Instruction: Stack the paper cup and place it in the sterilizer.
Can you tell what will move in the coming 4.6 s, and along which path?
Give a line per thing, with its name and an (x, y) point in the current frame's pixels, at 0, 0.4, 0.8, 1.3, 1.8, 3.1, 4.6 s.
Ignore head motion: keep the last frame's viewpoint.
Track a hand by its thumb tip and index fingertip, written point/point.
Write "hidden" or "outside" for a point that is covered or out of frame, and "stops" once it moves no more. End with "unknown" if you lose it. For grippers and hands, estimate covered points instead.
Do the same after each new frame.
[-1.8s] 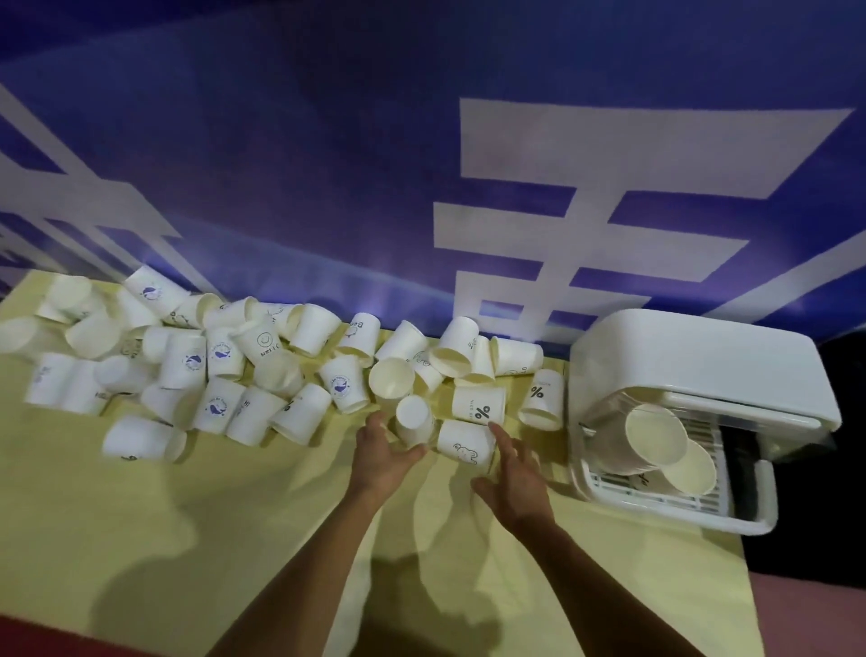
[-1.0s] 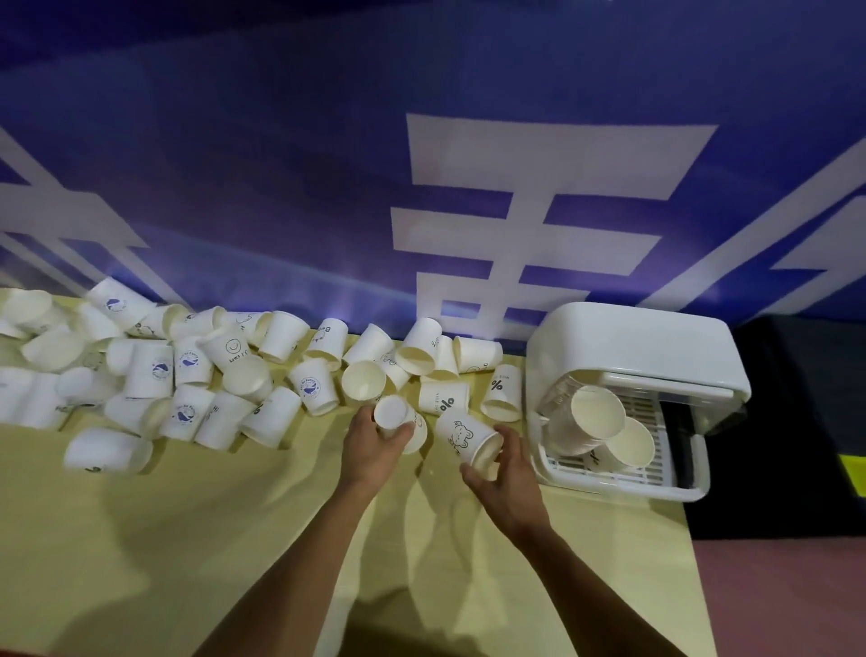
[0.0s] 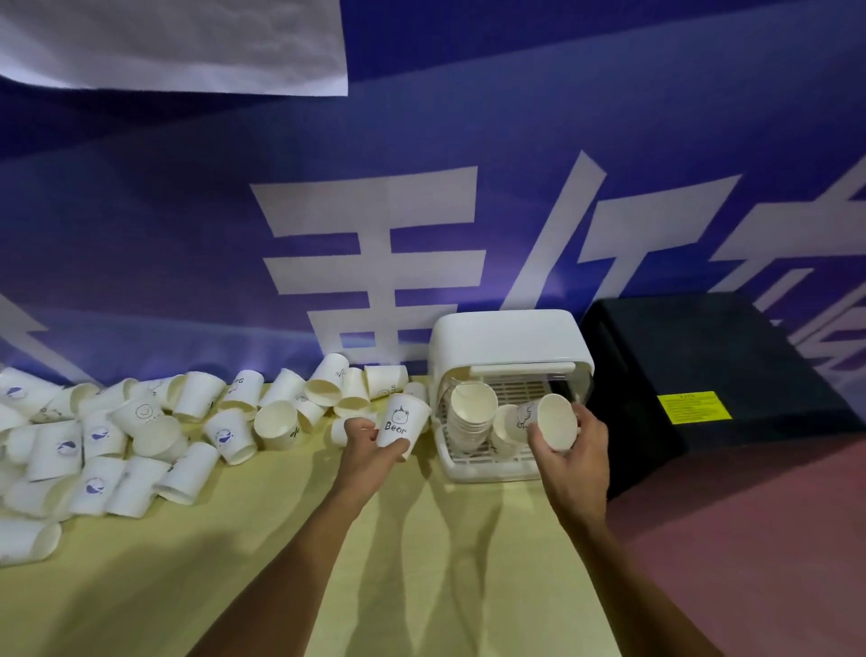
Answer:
white paper cup with deer print: (402, 424) (406, 434) (414, 433) (421, 405) (495, 383) (514, 427) (514, 427)
white paper cup with bear drawing: (548, 421) (519, 421) (512, 425) (524, 423) hidden hidden hidden
left hand: (410, 446)/(376, 432) (412, 460)/(395, 425) (418, 460)/(400, 422) (434, 434)/(404, 399) (440, 446)/(413, 412) (427, 465)/(410, 445) outside
right hand: (533, 427)/(568, 405) (501, 432)/(536, 402) (508, 432)/(528, 414) (442, 403)/(459, 381) (491, 386)/(534, 358) (473, 432)/(468, 417) (25, 538)/(79, 485)

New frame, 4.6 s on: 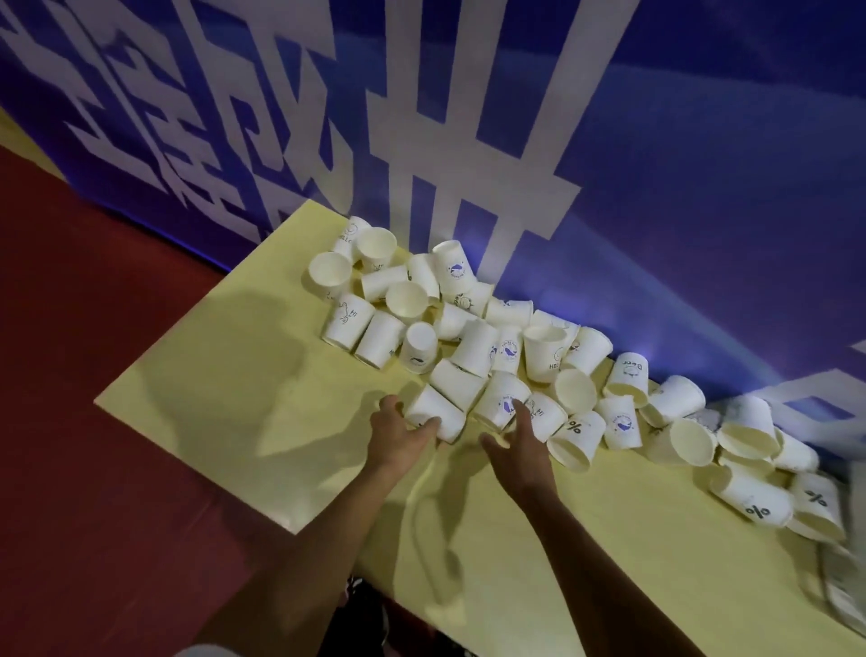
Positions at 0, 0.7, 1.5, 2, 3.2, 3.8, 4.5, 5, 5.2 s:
white paper cup with small dark print: (436, 413) (427, 412) (634, 498) outside outside outside outside outside outside
white paper cup with blue whale logo: (502, 400) (507, 388) (724, 518) outside outside outside outside hidden hidden
left hand: (442, 421)/(399, 401) (435, 399)/(401, 382) (671, 523)/(632, 451) outside outside outside outside outside outside
right hand: (482, 436)/(516, 405) (492, 397)/(524, 405) (710, 545)/(734, 507) outside outside outside outside outside outside

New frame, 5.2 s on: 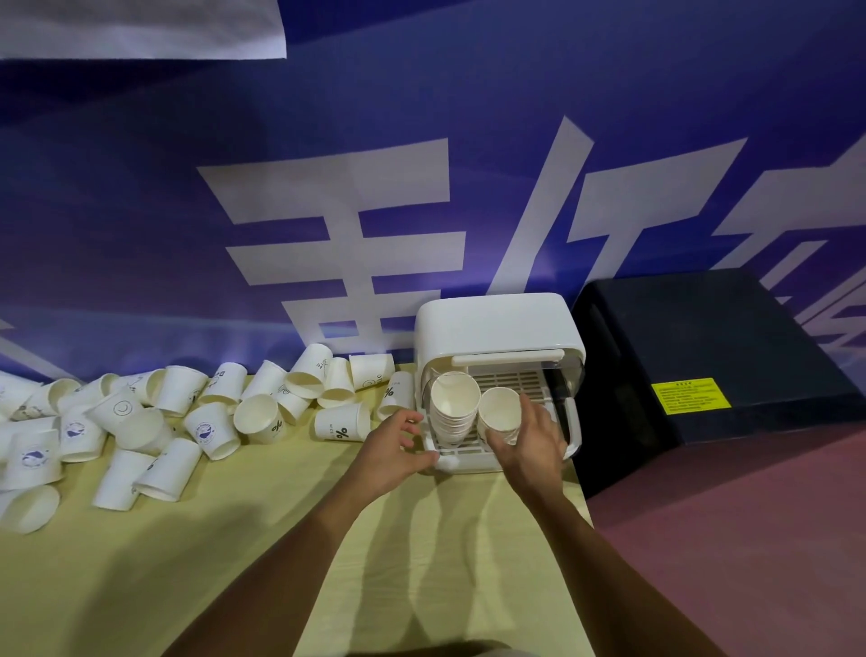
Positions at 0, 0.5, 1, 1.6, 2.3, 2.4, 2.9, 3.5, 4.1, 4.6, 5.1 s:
white paper cup with Hi cartoon: outside outside outside outside outside outside outside outside (212, 462) (380, 419) (420, 409)
white paper cup with faint print: outside outside outside outside outside outside outside outside (187, 496) (412, 447) (522, 402)
left hand: (440, 455)/(423, 419) (422, 458)/(406, 424) (221, 517)/(209, 498) outside outside outside outside outside (198, 494)/(202, 461) (395, 450)/(368, 399) (434, 434)/(406, 388)
right hand: (487, 427)/(520, 398) (466, 427)/(466, 412) (258, 494)/(260, 487) outside outside outside outside outside/(3, 504) (227, 511)/(273, 481) (408, 458)/(432, 431) (500, 419)/(532, 396)

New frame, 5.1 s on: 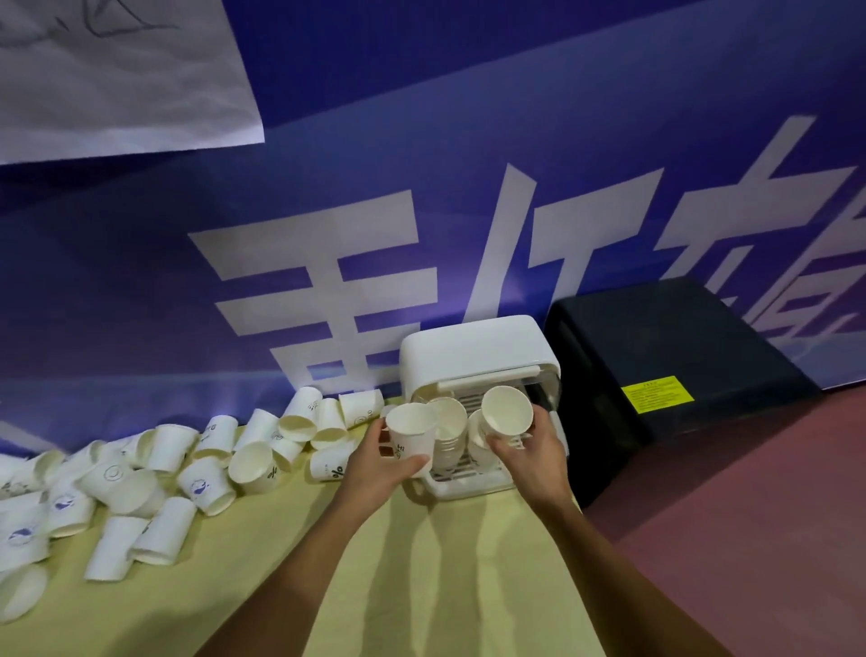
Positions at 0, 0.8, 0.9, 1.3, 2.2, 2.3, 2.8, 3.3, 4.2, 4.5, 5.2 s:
white paper cup with Hi cartoon: (411, 436) (419, 426) (426, 422) (470, 399) (488, 424) (488, 426) (482, 405) (476, 397) stops
white paper cup with faint print: (503, 415) (483, 422) (483, 422) hidden hidden hidden hidden hidden hidden hidden hidden
short stack of white paper cups: (484, 440) (484, 440) (484, 440) (484, 440) (484, 440) (487, 438) (481, 417) (477, 406) stops
left hand: (427, 457)/(396, 418) (428, 448)/(404, 411) (435, 446)/(413, 410) (433, 450)/(418, 418) (431, 461)/(416, 436) (431, 462)/(416, 438) (424, 467)/(412, 445) (412, 468)/(400, 448) (220, 546)/(213, 524) (11, 617)/(11, 593) outside
right hand: (487, 436)/(515, 411) (450, 421)/(470, 398) (431, 423)/(453, 392) (453, 409)/(491, 378) (466, 440)/(509, 411) (465, 440)/(507, 415) (461, 428)/(491, 403) (455, 406)/(486, 393) (258, 533)/(275, 498) (44, 603)/(77, 554) outside

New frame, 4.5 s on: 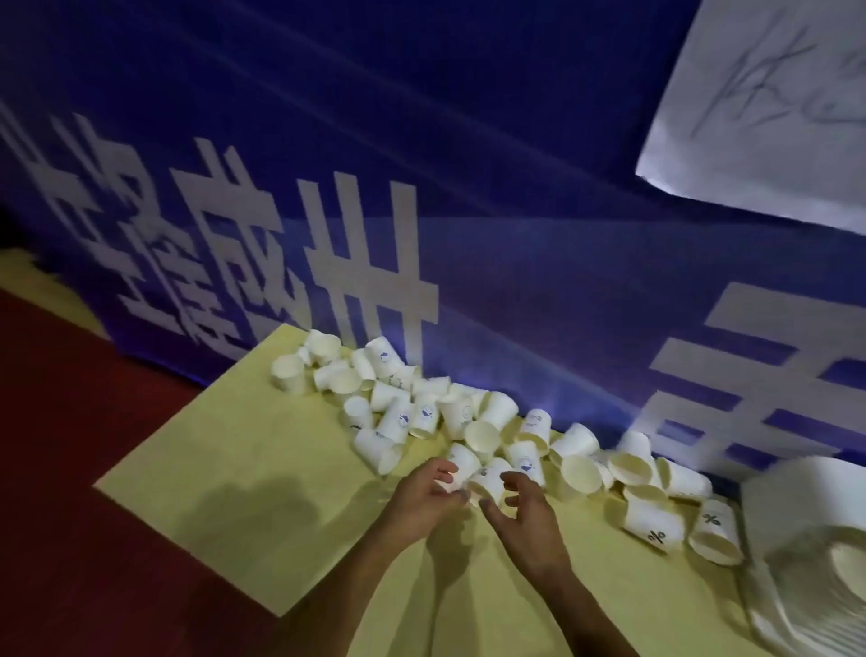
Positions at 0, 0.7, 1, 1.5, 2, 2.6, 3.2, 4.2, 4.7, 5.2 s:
white paper cup: (290, 373) (290, 373) (290, 373) (290, 370) (279, 364) (404, 407) (649, 511) (826, 601) (800, 599) (834, 624)
white paper cup: (346, 385) (346, 385) (346, 385) (343, 380) (336, 366) (468, 430) (760, 571) outside outside outside
left hand: (471, 499)/(460, 477) (307, 432)/(300, 424) (290, 399)/(282, 389) (299, 386)/(278, 369) (290, 374)/(275, 356) (420, 425)/(401, 395) (669, 540)/(647, 490) (857, 641)/(823, 574) (820, 637)/(804, 575) (864, 656)/(822, 593)
right hand: (481, 501)/(497, 476) (326, 418)/(345, 398) (312, 392)/(333, 375) (328, 391)/(356, 368) (325, 377)/(349, 354) (452, 439)/(481, 412) (732, 575)/(778, 555) outside (856, 647)/outside outside/(864, 609)

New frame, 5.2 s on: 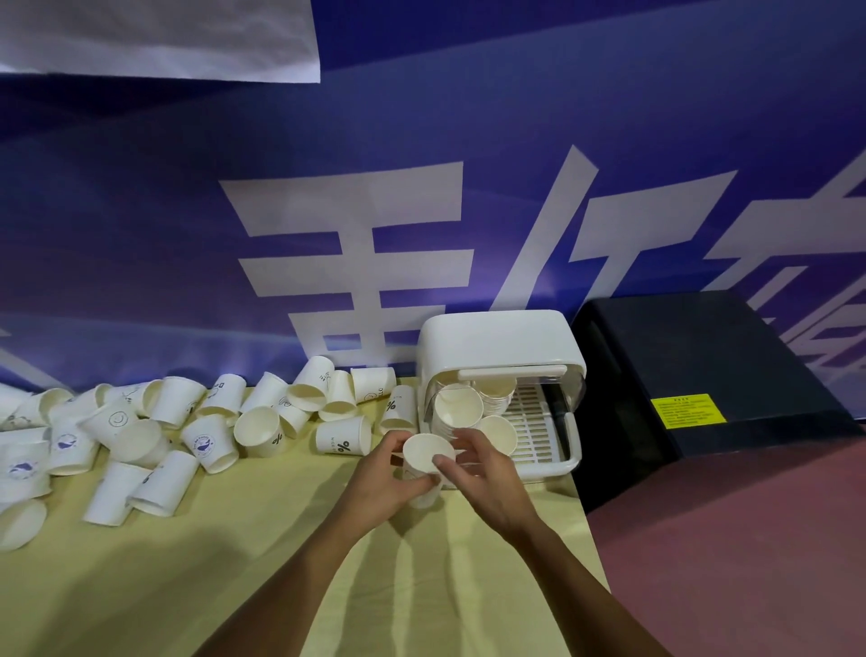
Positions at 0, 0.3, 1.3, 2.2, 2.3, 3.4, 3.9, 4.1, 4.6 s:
white paper cup: (426, 462) (444, 461) (496, 435) (490, 441) stops
white paper cup with percent sign: (165, 484) (165, 484) (165, 484) (165, 484) (165, 484) (160, 483) (194, 460) (237, 457) (402, 452)
white paper cup with dark mark: (260, 431) (260, 431) (260, 431) (260, 431) (260, 431) (253, 429) (271, 437) (317, 442) (500, 464)
left hand: (440, 478)/(421, 440) (453, 484)/(438, 437) (437, 456)/(425, 429) (235, 507)/(225, 489) (206, 521)/(193, 502) (165, 499)/(133, 488) (192, 475)/(162, 450) (236, 467)/(211, 432) (412, 456)/(382, 412)
right hand: (437, 458)/(447, 437) (436, 474)/(453, 442) (485, 446)/(506, 425) (280, 495)/(300, 468) (254, 498)/(276, 469) (231, 448)/(268, 417) (244, 457)/(288, 413) (290, 462)/(335, 418) (477, 480)/(514, 440)

